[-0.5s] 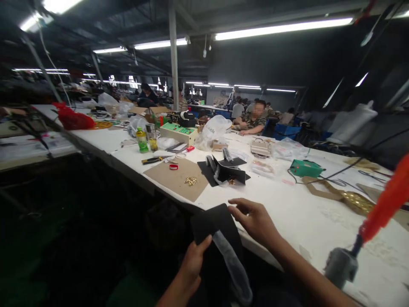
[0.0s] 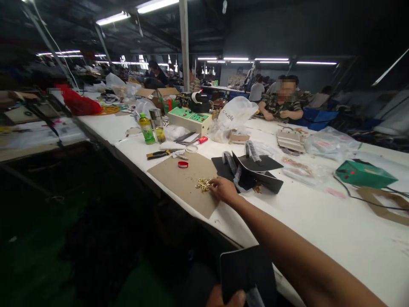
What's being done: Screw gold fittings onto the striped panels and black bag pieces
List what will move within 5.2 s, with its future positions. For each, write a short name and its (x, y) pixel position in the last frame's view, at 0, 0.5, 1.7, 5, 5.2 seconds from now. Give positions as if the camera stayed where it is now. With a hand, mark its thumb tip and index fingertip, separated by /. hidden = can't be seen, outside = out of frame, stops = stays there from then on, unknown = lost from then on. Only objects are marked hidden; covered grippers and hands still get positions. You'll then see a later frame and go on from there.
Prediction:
beige striped panel with black reverse: (247, 300) (242, 280) outside outside outside
right hand: (210, 187)/(208, 185) (217, 186)/(216, 189) outside (328, 279)/(332, 288) (331, 274)/(330, 278)

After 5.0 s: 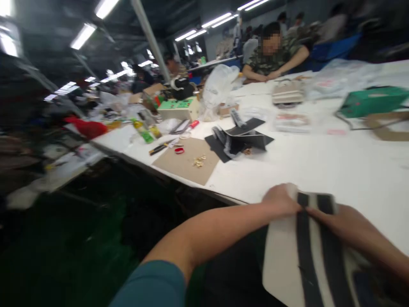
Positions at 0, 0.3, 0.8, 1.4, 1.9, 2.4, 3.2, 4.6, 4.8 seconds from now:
beige striped panel with black reverse: (310, 256) (303, 251) (295, 247) (301, 229) (299, 230) (296, 246) (300, 256) (297, 249) (298, 252)
left hand: (309, 212)/(299, 203) (299, 202)/(292, 184) (304, 203)/(306, 196) (307, 201)/(305, 193) (303, 202)/(303, 193) (303, 207)/(304, 197) (305, 208)/(305, 199) stops
right hand: (303, 205)/(307, 211) (306, 201)/(308, 205) (311, 200)/(311, 195) outside outside outside (304, 199)/(302, 204) (388, 217)/(384, 213) (349, 177)/(360, 175)

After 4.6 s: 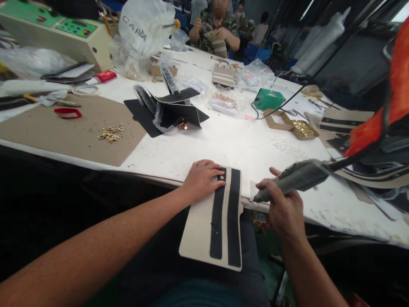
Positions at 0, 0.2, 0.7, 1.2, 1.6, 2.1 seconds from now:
beige striped panel with black reverse: (214, 219) (214, 221) (214, 225) (214, 226) (213, 229) (214, 218)
gray electric screwdriver: (295, 180) (284, 153) (257, 150) (253, 152) (249, 152) (270, 135)
right hand: (266, 181)/(264, 179) (251, 153)/(257, 152) (229, 150)/(233, 157) (224, 153)/(229, 162) (222, 154)/(225, 163) (246, 143)/(243, 144)

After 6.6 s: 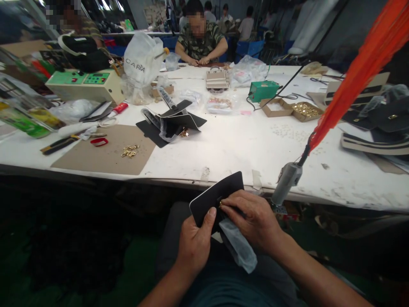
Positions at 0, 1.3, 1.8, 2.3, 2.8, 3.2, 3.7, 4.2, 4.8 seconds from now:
beige striped panel with black reverse: (219, 209) (193, 218) (209, 222) (214, 226) (213, 222) (219, 213) (217, 213) (218, 210) (221, 191)
small gold fitting: (220, 204) (196, 209) (212, 218) (209, 219) hidden hidden hidden hidden hidden
left hand: (215, 207)/(217, 201) (217, 257)/(200, 211) (205, 221)/(193, 205) (199, 214)/(195, 208) (208, 214)/(201, 210) (217, 180)/(215, 174) (215, 178)/(213, 160) (221, 178)/(222, 172) (221, 178)/(221, 171)
right hand: (223, 207)/(220, 206) (204, 246)/(196, 210) (223, 230)/(213, 217) (219, 231)/(209, 217) (216, 211)/(216, 217) (222, 179)/(224, 183) (222, 177)/(223, 177) (251, 187)/(249, 182) (325, 148)/(321, 148)

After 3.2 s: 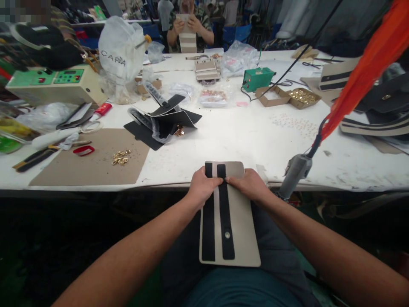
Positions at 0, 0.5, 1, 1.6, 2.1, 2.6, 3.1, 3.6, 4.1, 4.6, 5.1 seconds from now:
beige striped panel with black reverse: (228, 215) (227, 215) (227, 212) (227, 191) (224, 205) (224, 219) (223, 221) (221, 221) (222, 221) (223, 218) (225, 220)
gray electric screwdriver: (295, 176) (295, 176) (295, 176) (295, 176) (295, 176) (295, 176) (295, 176) (295, 176) (295, 176) (298, 168) (302, 170)
left hand: (222, 180)/(219, 173) (220, 178)/(216, 159) (226, 176)/(226, 170) (226, 177)/(224, 169) (225, 178)/(225, 170) (226, 182)/(224, 174) stops
right hand: (228, 178)/(230, 182) (227, 176)/(227, 175) (261, 184)/(257, 179) (326, 135)/(322, 134) (332, 140)/(329, 146) (372, 158)/(372, 145) (226, 175)/(226, 178) (223, 175)/(223, 179) (224, 176)/(225, 176) (262, 179)/(268, 175) (274, 173)/(279, 172)

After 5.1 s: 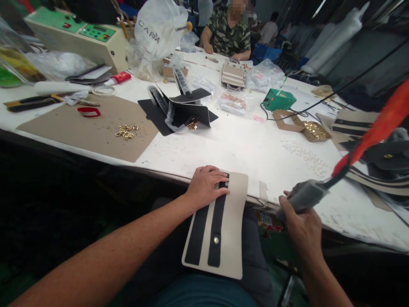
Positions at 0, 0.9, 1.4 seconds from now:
gray electric screwdriver: (302, 199) (269, 163) (266, 163)
right hand: (279, 194)/(282, 194) (233, 159)/(236, 168) (229, 163)/(235, 173)

